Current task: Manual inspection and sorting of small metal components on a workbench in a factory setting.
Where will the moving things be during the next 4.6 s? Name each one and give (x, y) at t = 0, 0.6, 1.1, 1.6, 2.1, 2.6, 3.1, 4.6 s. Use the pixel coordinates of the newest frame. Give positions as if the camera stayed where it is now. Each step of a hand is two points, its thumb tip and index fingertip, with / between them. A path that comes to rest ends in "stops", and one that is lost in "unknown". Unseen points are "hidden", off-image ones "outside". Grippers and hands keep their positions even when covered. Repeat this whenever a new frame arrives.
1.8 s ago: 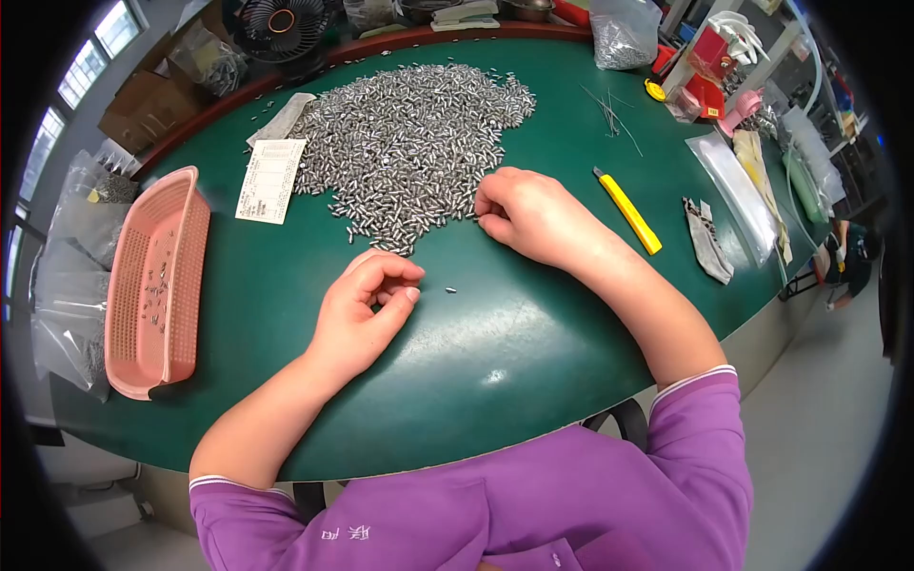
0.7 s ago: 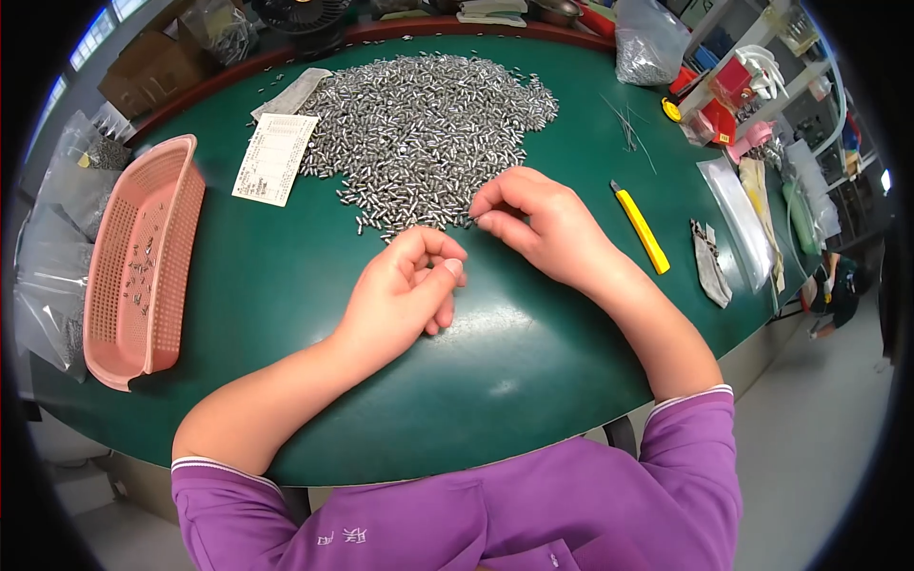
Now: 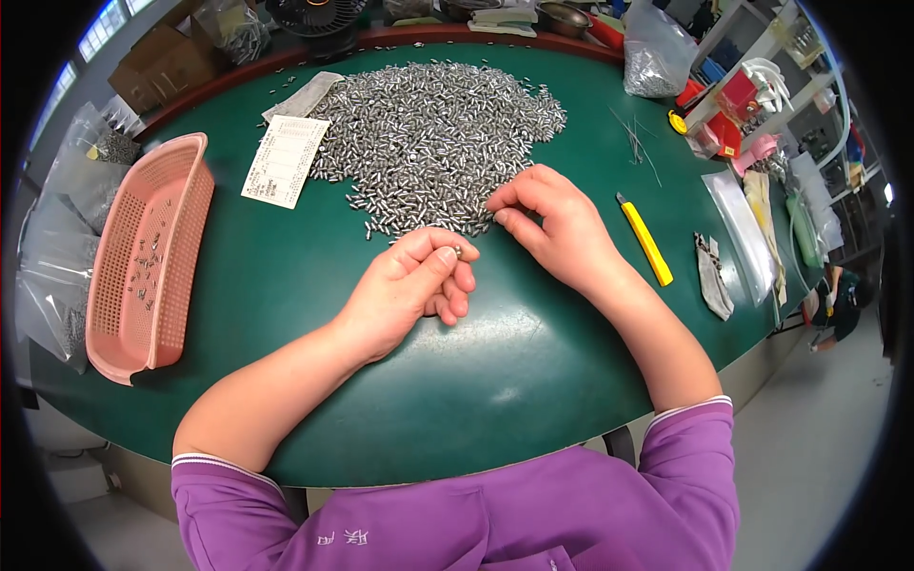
small silver metal pellet: hidden hidden hidden (474, 230) (466, 268) (462, 254) hidden hidden
left hand: (449, 250)/(470, 256) (451, 248)/(465, 256) (456, 254)/(460, 247) (453, 248)/(471, 251) (462, 256)/(467, 228) (455, 253)/(468, 257) (445, 240)/(462, 241) (455, 248)/(460, 250)
right hand: (507, 214)/(501, 204) (511, 218)/(505, 209) (501, 237)/(497, 226) (486, 232)/(481, 222) (468, 269)/(467, 259) (490, 225)/(491, 217) (499, 235)/(494, 224) (474, 255)/(471, 244)

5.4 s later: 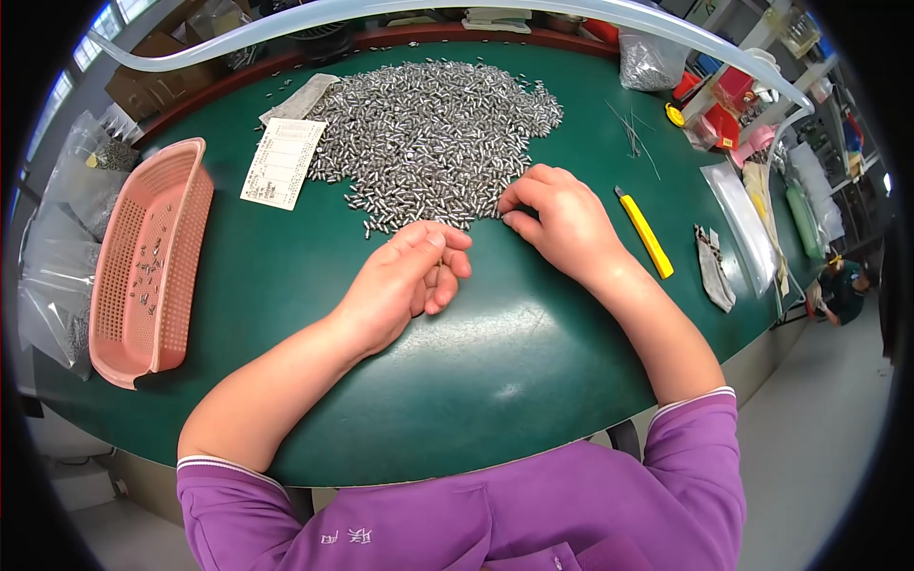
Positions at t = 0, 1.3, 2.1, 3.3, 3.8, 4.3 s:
small silver metal pellet: hidden (494, 226) (461, 248) (456, 248) hidden hidden
small silver metal pellet: hidden hidden hidden hidden (486, 228) (462, 249)
left hand: (438, 232)/(465, 243) (450, 246)/(465, 246) (453, 243)/(463, 253) (452, 242)/(463, 254) (446, 247)/(463, 244) (459, 248)/(465, 253)
right hand: (518, 216)/(516, 205) (510, 226)/(510, 216) (477, 247)/(478, 230) (492, 227)/(491, 213) (500, 231)/(500, 222) (482, 240)/(477, 229)

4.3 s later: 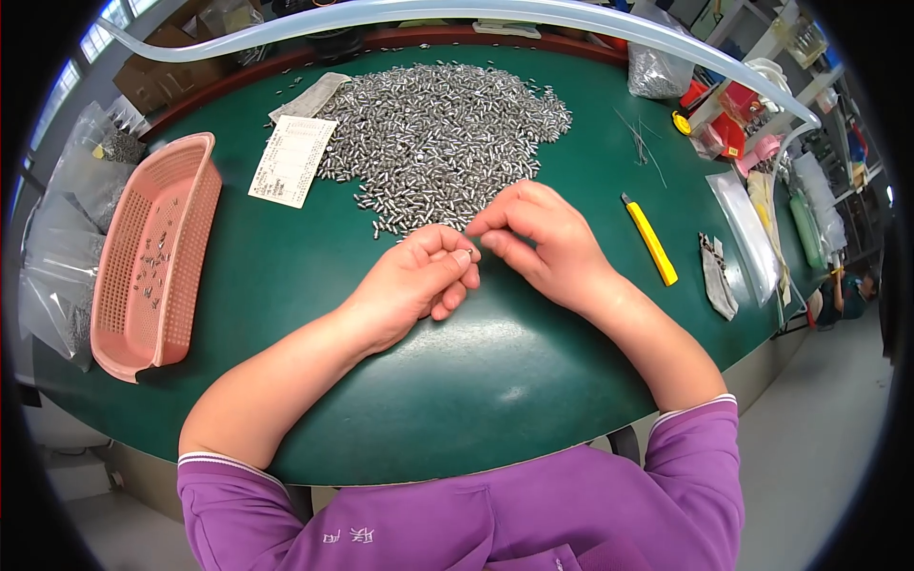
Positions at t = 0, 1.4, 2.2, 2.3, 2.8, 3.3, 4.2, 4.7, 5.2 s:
right hand: (491, 242)/(486, 231) (512, 209)/(505, 200) (510, 225)/(508, 217) (502, 228)/(500, 221) (516, 203)/(510, 193) (530, 202)/(526, 195) (509, 229)/(511, 219) (511, 213)/(508, 203) (516, 226)/(517, 214)

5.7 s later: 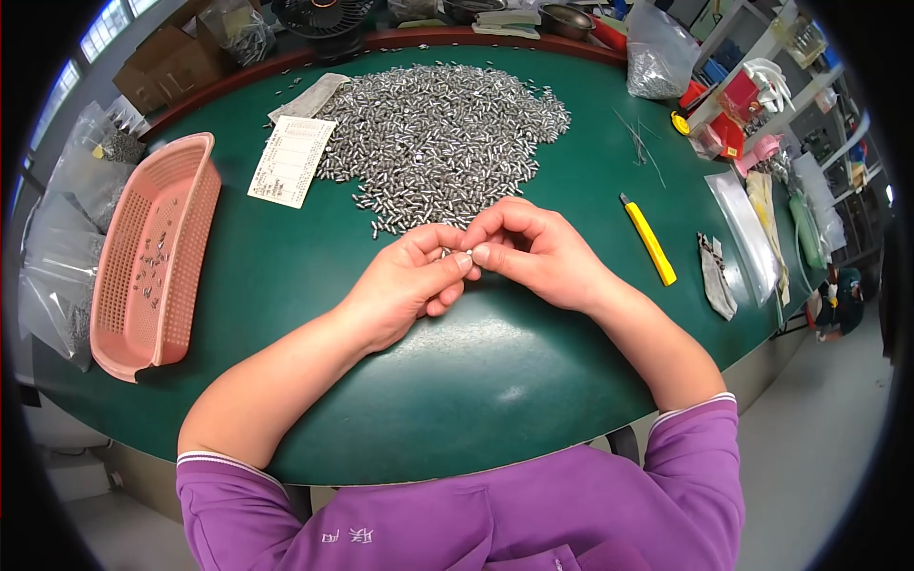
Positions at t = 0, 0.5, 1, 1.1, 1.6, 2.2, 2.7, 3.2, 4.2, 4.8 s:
handful of silver metal pellets: (444, 254) (445, 271) (445, 252) (444, 252) (445, 267) (443, 251) (443, 277) (450, 268) (444, 265) (442, 254)
left hand: (467, 252)/(474, 248) (456, 240)/(472, 249) (468, 252)/(475, 247) (467, 252)/(475, 247) (454, 240)/(471, 248) (467, 251)/(475, 247) (460, 243)/(476, 250) (455, 239)/(468, 248) (446, 230)/(470, 245) (467, 253)/(475, 244)
right hand: (476, 254)/(470, 248) (512, 218)/(507, 206) (479, 248)/(478, 243) (477, 251)/(474, 245) (510, 218)/(502, 207) (480, 247)/(479, 239) (513, 210)/(502, 197) (512, 223)/(510, 214) (509, 226)/(504, 214) (481, 246)/(480, 237)

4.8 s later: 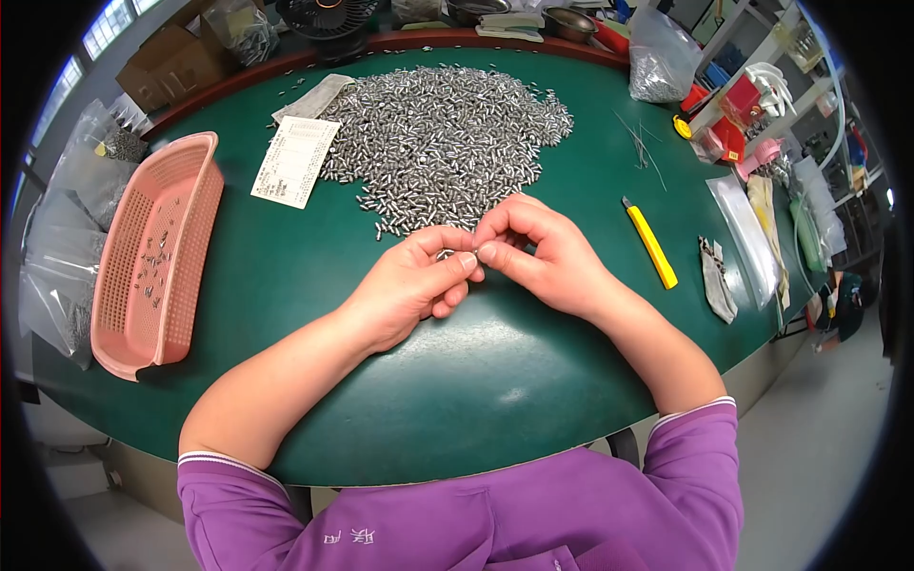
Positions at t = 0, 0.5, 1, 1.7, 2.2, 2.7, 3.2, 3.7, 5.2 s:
left hand: (470, 255)/(478, 246) (465, 245)/(477, 252) (459, 239)/(474, 253) (470, 253)/(476, 250) (458, 240)/(475, 253) (469, 247)/(477, 253) (460, 242)/(475, 253) (464, 245)/(475, 249) (469, 249)/(475, 254)
right hand: (485, 248)/(483, 239) (513, 216)/(500, 200) (508, 228)/(505, 215) (484, 247)/(476, 240) (506, 231)/(499, 219) (481, 251)/(477, 240) (502, 231)/(491, 219) (491, 237)/(491, 229) (481, 253)/(477, 245)

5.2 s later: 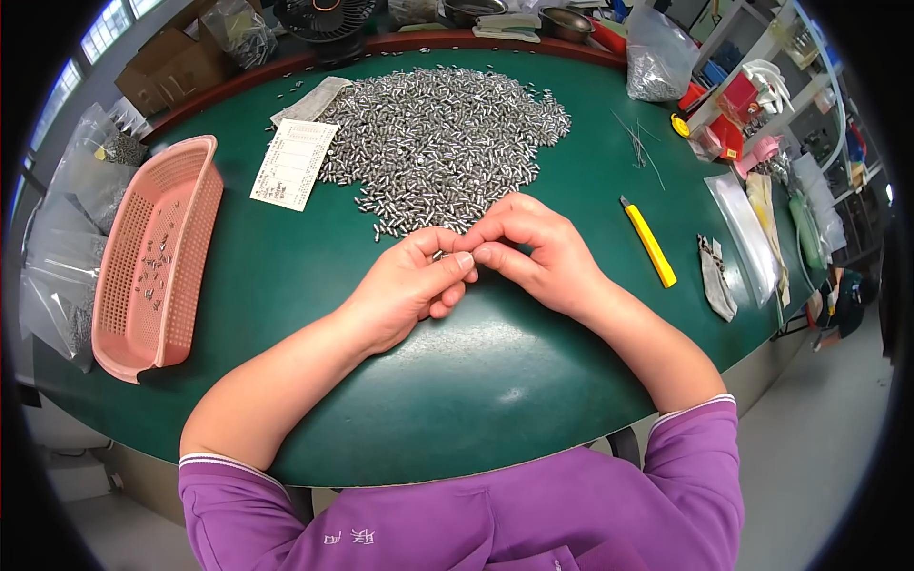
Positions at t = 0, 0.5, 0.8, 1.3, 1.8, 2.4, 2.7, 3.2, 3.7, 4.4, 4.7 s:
small silver metal pellet: hidden hidden hidden hidden hidden hidden (492, 226) (488, 247) (481, 242) (464, 250) hidden
handful of silver metal pellets: (440, 257) (445, 268) (444, 271) (445, 271) (440, 257) (446, 268) (445, 271) hidden hidden (449, 278) (447, 270)
left hand: (466, 250)/(472, 255) (451, 240)/(471, 251) (452, 239)/(468, 252) (454, 242)/(467, 251) (466, 249)/(471, 255) (448, 235)/(468, 251) (452, 238)/(466, 258) (460, 246)/(469, 251) (462, 250)/(470, 251) (462, 246)/(475, 257) (456, 240)/(473, 253)
right hand: (478, 254)/(473, 246) (494, 246)/(490, 232) (497, 244)/(497, 232) (491, 248)/(488, 238) (482, 246)/(475, 237) (525, 212)/(512, 193) (506, 223)/(498, 206) (504, 243)/(504, 237) (495, 245)/(494, 235) (507, 220)/(504, 210) (510, 226)/(505, 215)

